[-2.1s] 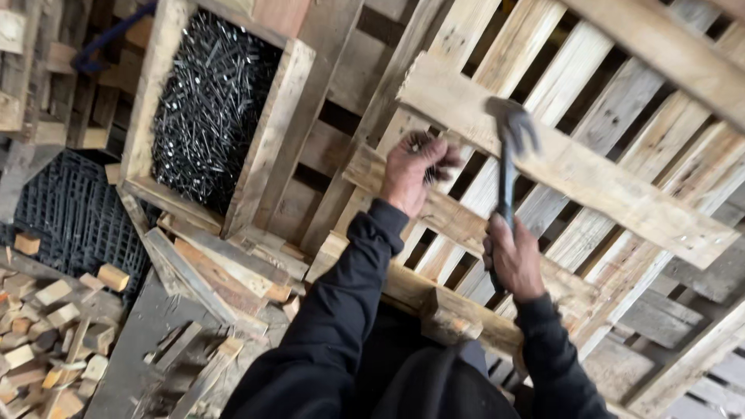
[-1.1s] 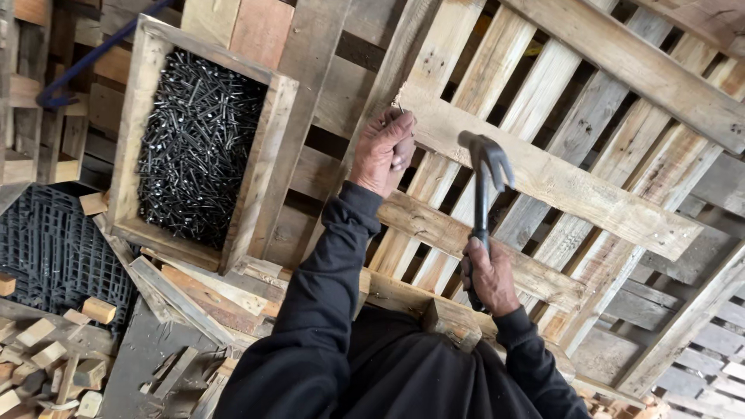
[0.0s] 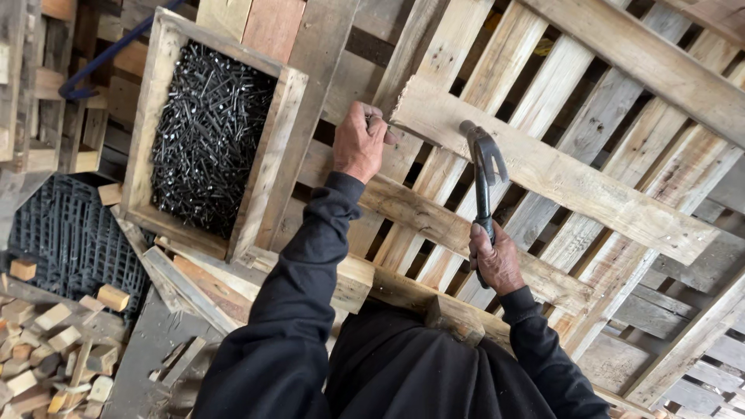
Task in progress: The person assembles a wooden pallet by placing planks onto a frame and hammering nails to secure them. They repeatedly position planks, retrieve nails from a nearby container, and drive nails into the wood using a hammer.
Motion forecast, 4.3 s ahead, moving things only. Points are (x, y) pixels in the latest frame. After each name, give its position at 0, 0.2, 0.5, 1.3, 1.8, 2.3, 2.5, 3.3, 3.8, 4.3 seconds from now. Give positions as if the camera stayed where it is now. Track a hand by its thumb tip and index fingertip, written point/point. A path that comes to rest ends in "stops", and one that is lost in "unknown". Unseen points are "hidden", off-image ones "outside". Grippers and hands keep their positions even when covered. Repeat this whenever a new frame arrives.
claw hammer with black grip: (482, 192) (482, 191) (481, 190) (492, 201) (499, 184) (495, 180) (570, 157) (549, 153) (629, 174) (642, 152)
handful of steel nails: (375, 121) (384, 153) (395, 119) (414, 120) (420, 124) (421, 127) (389, 98) (409, 80) (394, 71) (385, 72)
left hand: (379, 115)/(385, 119) (389, 148)/(392, 153) (417, 118)/(414, 114) (436, 116)/(434, 108) (442, 121)/(444, 112) (441, 121)/(443, 111) (413, 75)/(416, 86) (426, 63)/(414, 91) (401, 44)/(409, 68) (379, 38)/(388, 49)
right hand: (473, 223)/(472, 233) (473, 222)/(471, 231) (470, 220)/(470, 230) (481, 234)/(479, 240) (491, 232)/(487, 233) (496, 228)/(492, 240) (555, 212)/(532, 224) (557, 195)/(522, 217) (584, 250)/(554, 230) (582, 223)/(573, 223)

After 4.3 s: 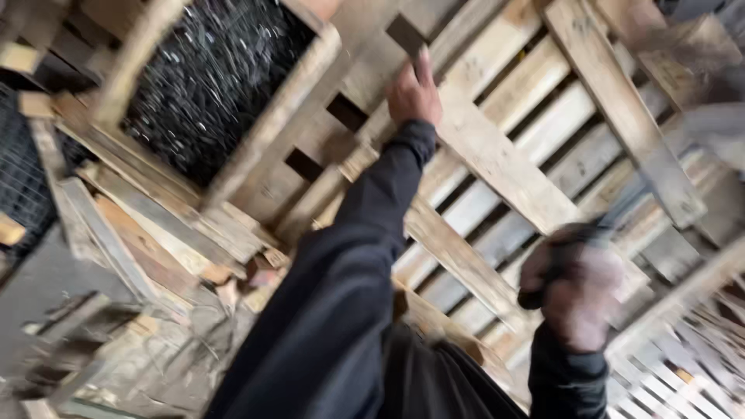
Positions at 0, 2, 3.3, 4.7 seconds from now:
claw hammer with black grip: (623, 207) (682, 198) (507, 194) (650, 182)
handful of steel nails: (416, 72) (413, 72) (412, 112) (398, 75)
left hand: (424, 38)/(422, 52) (417, 38)/(419, 54) (436, 100)/(440, 103) (404, 45)/(403, 59)
right hand: (562, 255)/(549, 255) (590, 244)/(566, 237) (489, 239)/(477, 247) (594, 247)/(568, 225)

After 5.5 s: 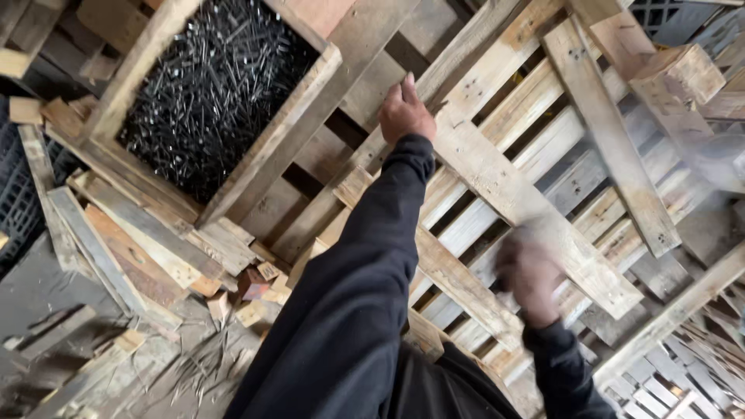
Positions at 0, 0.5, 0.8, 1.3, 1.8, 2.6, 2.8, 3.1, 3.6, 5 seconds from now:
claw hammer with black grip: (570, 198) (544, 198) (598, 215) (725, 256) (550, 190) (532, 302) (547, 307) (545, 316) (542, 311) (577, 328)
handful of steel nails: (402, 93) (397, 96) (398, 96) (399, 95) (398, 96) (455, 252) (469, 272) (484, 282) (491, 273) (524, 237)
left hand: (409, 71)/(408, 82) (404, 73)/(406, 84) (403, 68)/(403, 84) (406, 72)/(409, 85) (404, 70)/(408, 87) (467, 230)/(475, 229) (481, 253)/(488, 251) (492, 264)/(492, 266) (508, 259)/(505, 263) (537, 246)/(539, 239)
right hand: (541, 241)/(532, 249) (527, 250)/(517, 253) (697, 302)/(677, 299) (724, 256)/(675, 248) (507, 244)/(493, 247) (511, 320)/(494, 321) (521, 334)/(504, 334) (525, 342)/(508, 341) (529, 341)/(516, 334) (568, 367)/(544, 357)

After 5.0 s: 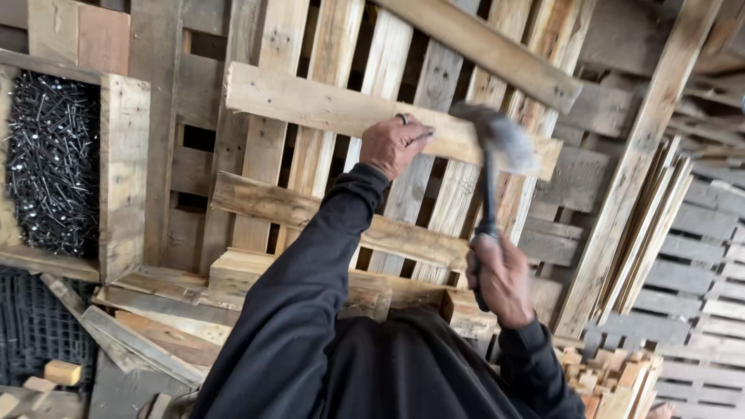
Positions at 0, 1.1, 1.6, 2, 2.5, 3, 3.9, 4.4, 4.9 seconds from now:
claw hammer with black grip: (489, 196) (623, 181) (715, 177) (478, 168) (492, 169) (471, 173) (463, 174) (557, 153) (649, 155)
handful of steel nails: (411, 136) (376, 64) (377, 63) (378, 60) (374, 57) (369, 119) (387, 108) (381, 99) (343, 55)
left hand: (427, 138)/(427, 130) (380, 47)/(375, 41) (384, 48)/(386, 46) (384, 53)/(385, 49) (381, 48)/(375, 41) (351, 100)/(363, 102) (404, 108)/(402, 102) (397, 91)/(399, 73) (343, 36)/(341, 35)
right hand: (490, 238)/(476, 242) (558, 210)/(533, 211) (601, 194)/(587, 179) (493, 219)/(493, 223) (479, 206)/(474, 224) (466, 209)/(461, 225) (460, 213)/(454, 228) (513, 208)/(491, 203) (607, 178)/(582, 175)

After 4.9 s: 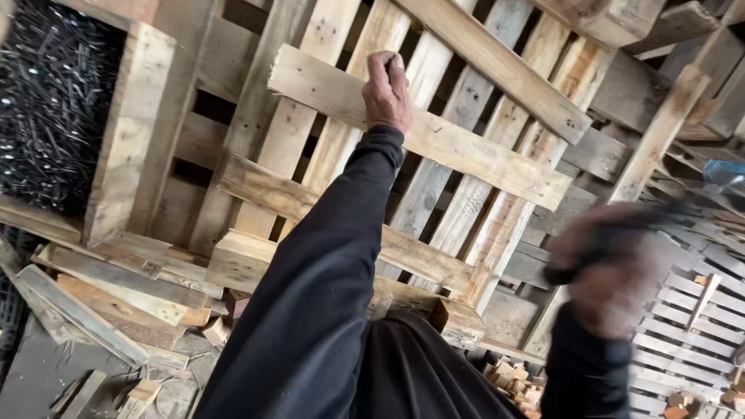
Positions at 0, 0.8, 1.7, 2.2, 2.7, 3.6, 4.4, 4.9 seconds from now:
claw hammer with black grip: (652, 221) (460, 197) (547, 225) (449, 231) (416, 255) stops
handful of steel nails: (390, 68) (384, 66) (366, 88) hidden hidden hidden hidden hidden
brown knotty wooden plank: (349, 230) (349, 230) (349, 230) (349, 230) (346, 243) (344, 303) (357, 308) (354, 307)
left hand: (396, 50)/(392, 48) (395, 57)/(393, 57) (360, 62)/(377, 87) (321, 226)/(314, 190) (314, 243)/(308, 212) (323, 315)/(330, 261) (335, 303)/(337, 269) (338, 310)/(336, 273)
right hand: (616, 235)/(591, 227) (460, 217)/(455, 237) (514, 235)/(490, 234) (467, 253)/(482, 238) (456, 293)/(465, 279) (468, 346)/(465, 341) (457, 346)/(461, 335) (457, 348)/(461, 336)

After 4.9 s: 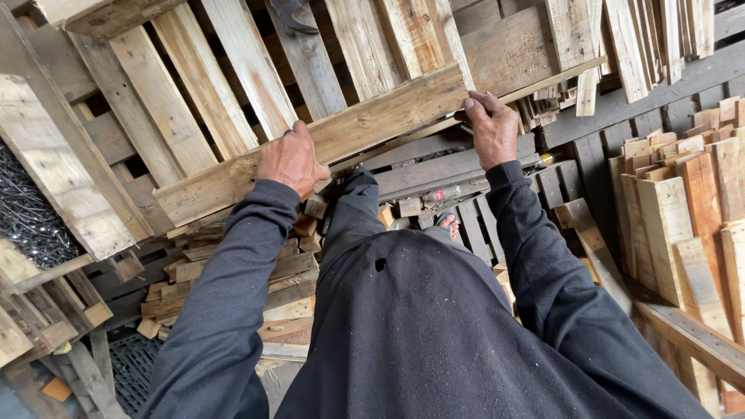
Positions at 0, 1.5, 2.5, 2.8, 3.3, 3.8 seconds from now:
claw hammer with black grip: (296, 16) outside (516, 205) (474, 189) (510, 155) (650, 128)
handful of steel nails: hidden (333, 87) (406, 148) (413, 91) (427, 96) (427, 86)
left hand: (330, 169)/(296, 137) (324, 75)/(340, 53) (402, 125)/(398, 130) (435, 91)/(432, 81) (449, 98)/(447, 87) (439, 77)/(437, 70)
right hand: (464, 92)/(464, 81) outside (489, 254)/(495, 232) (464, 226)/(462, 226) (492, 199)/(488, 203) (556, 186)/(535, 182)

